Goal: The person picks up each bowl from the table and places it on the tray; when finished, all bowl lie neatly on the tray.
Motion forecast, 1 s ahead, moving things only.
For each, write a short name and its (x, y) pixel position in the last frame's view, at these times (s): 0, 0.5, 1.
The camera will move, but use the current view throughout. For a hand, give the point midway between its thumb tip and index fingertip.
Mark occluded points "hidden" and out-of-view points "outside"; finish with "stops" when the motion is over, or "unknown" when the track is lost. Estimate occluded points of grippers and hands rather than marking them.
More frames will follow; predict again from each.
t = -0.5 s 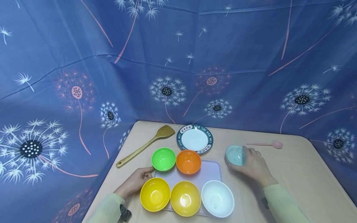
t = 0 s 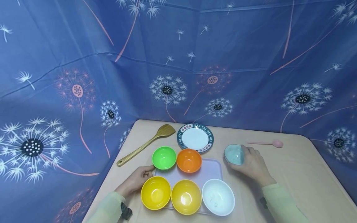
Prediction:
light blue ceramic bowl: (235, 155) (222, 157) hidden
right hand: (241, 156) (227, 157) unknown

